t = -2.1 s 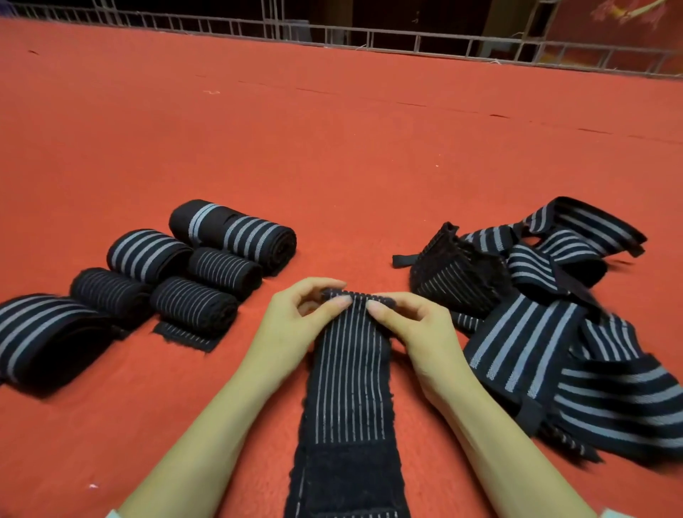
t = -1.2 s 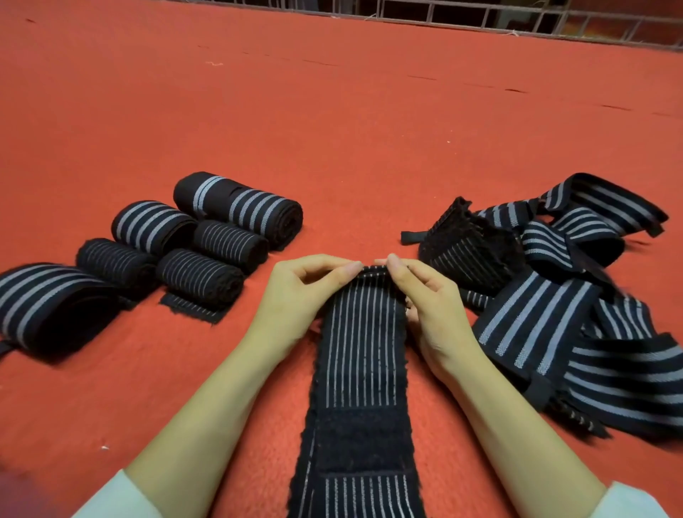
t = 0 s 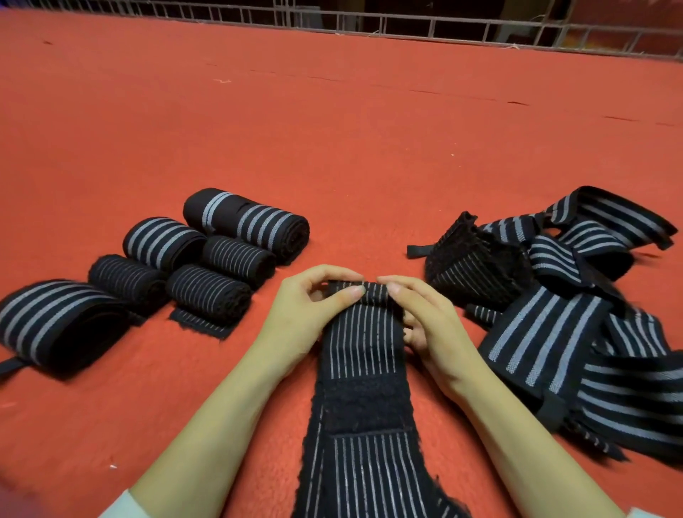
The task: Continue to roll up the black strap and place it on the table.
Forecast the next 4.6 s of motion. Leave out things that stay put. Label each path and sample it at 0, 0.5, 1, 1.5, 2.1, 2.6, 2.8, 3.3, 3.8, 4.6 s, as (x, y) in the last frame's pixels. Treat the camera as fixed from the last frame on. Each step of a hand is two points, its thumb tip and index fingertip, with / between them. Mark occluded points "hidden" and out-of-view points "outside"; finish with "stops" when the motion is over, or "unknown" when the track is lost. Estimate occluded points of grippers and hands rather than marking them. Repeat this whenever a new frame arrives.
black strap with thin pinstripes: (363, 368) (371, 361) (385, 350) (381, 342) (364, 345) (366, 343) (366, 346) stops
left hand: (362, 290)/(364, 281) (360, 292)/(364, 277) (374, 290)/(359, 269) (379, 345)/(379, 301) (353, 288)/(361, 272) (354, 287)/(359, 264) (356, 291)/(359, 279) (364, 291)/(367, 273) (349, 267)/(366, 254) (367, 298)/(374, 278)
right hand: (378, 289)/(372, 283) (381, 295)/(376, 276) (401, 291)/(395, 276) (405, 293)/(399, 286) (369, 308)/(362, 290) (364, 320)/(359, 291) (376, 296)/(364, 282) (383, 292)/(378, 276) (387, 285)/(377, 271) (389, 272)/(370, 291)

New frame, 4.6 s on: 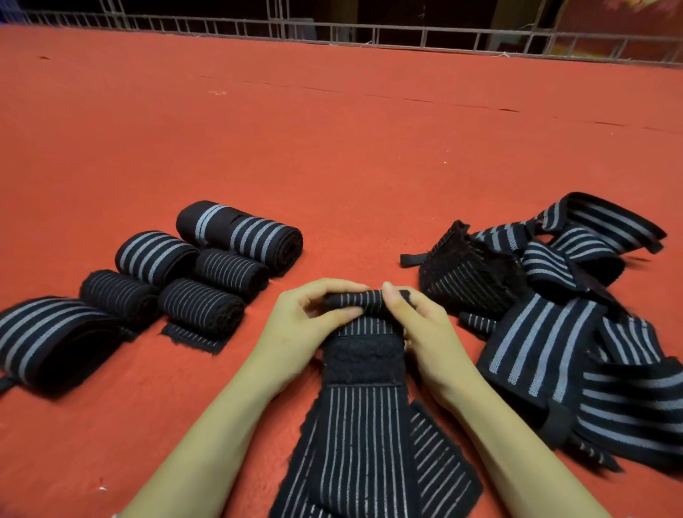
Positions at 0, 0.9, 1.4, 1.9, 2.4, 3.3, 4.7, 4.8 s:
black strap with thin pinstripes: (364, 358) (358, 357) (359, 353) (391, 315) hidden hidden (397, 362) (403, 357)
left hand: (360, 310)/(367, 290) (355, 297)/(359, 287) (357, 294)/(348, 256) (365, 223)/(373, 197) (510, 98)/(505, 93) unknown
right hand: (381, 283)/(363, 302) (376, 292)/(362, 286) (375, 299)/(371, 280) (401, 244)/(411, 192) unknown

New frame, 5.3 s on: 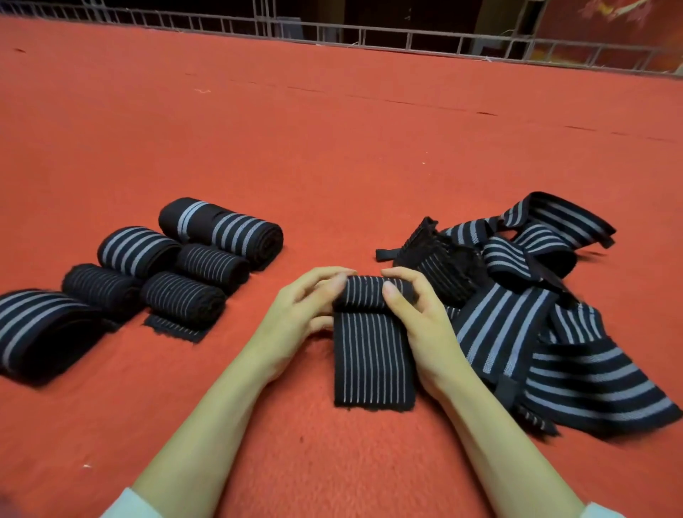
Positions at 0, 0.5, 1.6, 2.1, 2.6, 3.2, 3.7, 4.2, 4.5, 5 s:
black strap with thin pinstripes: (372, 329) (368, 305) (220, 338) (206, 331) (209, 316) (153, 313) (153, 313) (153, 313) hidden hidden
black wrap with wide gray stripes: (598, 382) (598, 382) (598, 382) (598, 382) (598, 382) (598, 382) (571, 368) (606, 373) (609, 374) (670, 384)
black wrap with wide gray stripes: (506, 331) (506, 331) (506, 331) (506, 331) (506, 331) (506, 331) (506, 331) (483, 315) (548, 320) (482, 328)
left hand: (348, 284)/(359, 275) (360, 295)/(354, 268) (145, 379)/(151, 332) unknown
right hand: (380, 286)/(376, 274) (379, 289)/(376, 272) (196, 393)/(191, 348) (150, 379)/(172, 343) (151, 349)/(173, 309) (392, 343)/(392, 293) (547, 400)/(555, 325) (648, 393)/(619, 362) (628, 385)/(624, 351) outside

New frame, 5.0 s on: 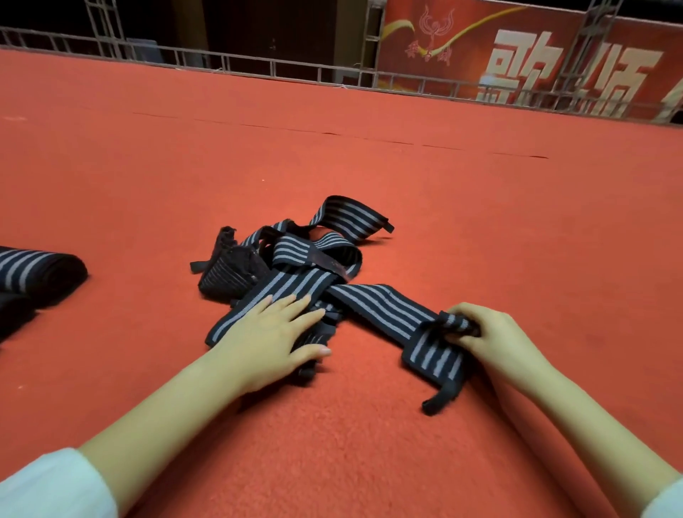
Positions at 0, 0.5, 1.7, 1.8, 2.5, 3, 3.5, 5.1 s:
black wrap with wide gray stripes: (406, 320) (393, 321) (423, 333) (424, 334) (423, 342) (420, 372) (426, 362) (355, 374)
frayed black pinstriped strap: (233, 272) (233, 272) (233, 272) (233, 272) (347, 330) (348, 342) (345, 342) (352, 335)
left hand: (330, 349)/(328, 304) (327, 290)/(333, 264) (368, 296)/(351, 265) (381, 329)/(370, 281) (369, 322)/(367, 301) (358, 311)/(366, 306) (352, 300)/(353, 312) (326, 183)/(358, 191)
right hand: (451, 340)/(438, 327) (420, 324)/(413, 288) (395, 304)/(407, 305) (395, 302)/(407, 305) (409, 297)/(414, 303) (364, 317)/(365, 286) (388, 305)/(389, 303) (357, 221)/(362, 206)

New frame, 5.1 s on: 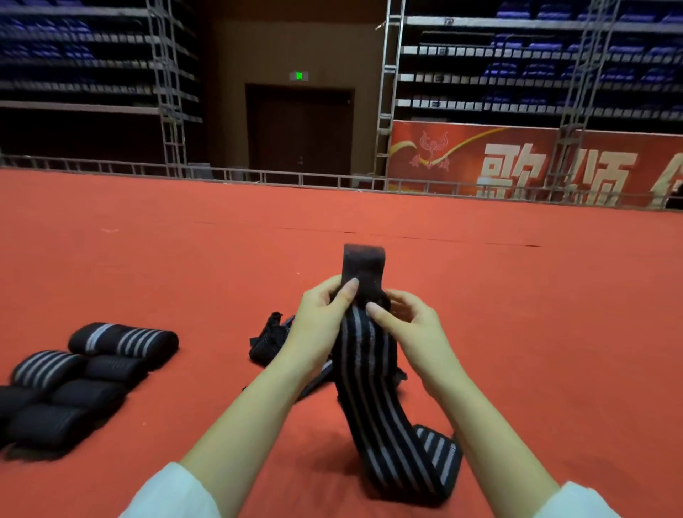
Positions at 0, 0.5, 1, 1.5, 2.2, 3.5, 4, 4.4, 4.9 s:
black wrap with wide gray stripes: (374, 395) (229, 360) outside (156, 483) (187, 403) stops
black wrap with wide gray stripes: (330, 307) (330, 307) (330, 307) (330, 307) (320, 329) (337, 319) (343, 360) (340, 354) (315, 363)
left hand: (355, 287)/(371, 291) (248, 92)/(249, 118) (117, 307)/(106, 330) (169, 383)/(171, 354) (283, 352)/(281, 338) (336, 294)/(344, 292) (312, 321)/(316, 316) (325, 350)/(330, 335) (282, 327)/(283, 322)
right hand: (371, 306)/(373, 299) (272, 161)/(267, 169) (97, 397)/(161, 301) (186, 430)/(192, 381) (329, 357)/(342, 327) (352, 312)/(349, 309) (349, 352)/(342, 337) (338, 361)/(338, 332) (378, 354)/(370, 348)

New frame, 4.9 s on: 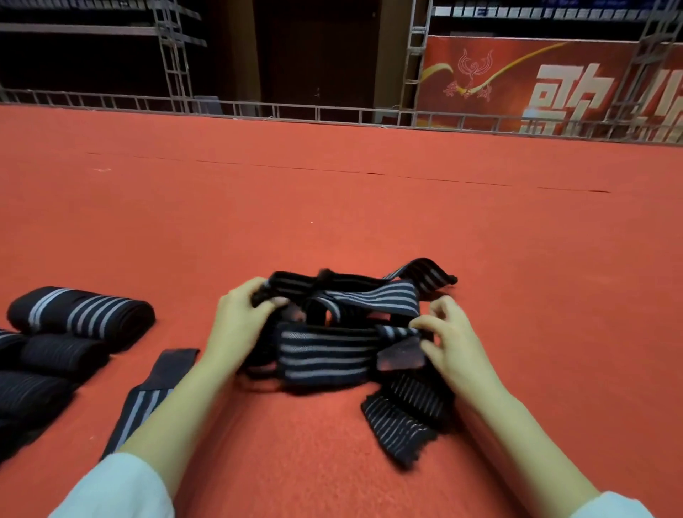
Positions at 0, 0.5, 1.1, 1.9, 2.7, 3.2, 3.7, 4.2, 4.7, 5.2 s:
black wrap with wide gray stripes: (331, 355) (368, 337) (406, 292) (401, 269) (387, 373) (351, 330) (336, 326) (129, 357) (105, 490) (173, 491)
left hand: (285, 302)/(287, 297) (372, 347)/(368, 302) (369, 330)/(360, 312) (406, 239)/(413, 238) (523, 161)/(465, 274) (348, 132)/(393, 77) outside unknown
right hand: (419, 343)/(408, 333) (403, 333)/(410, 328) (459, 256)/(448, 268) (500, 184)/(488, 202) (443, 231)/(433, 188) (419, 159)/(419, 123) outside unknown

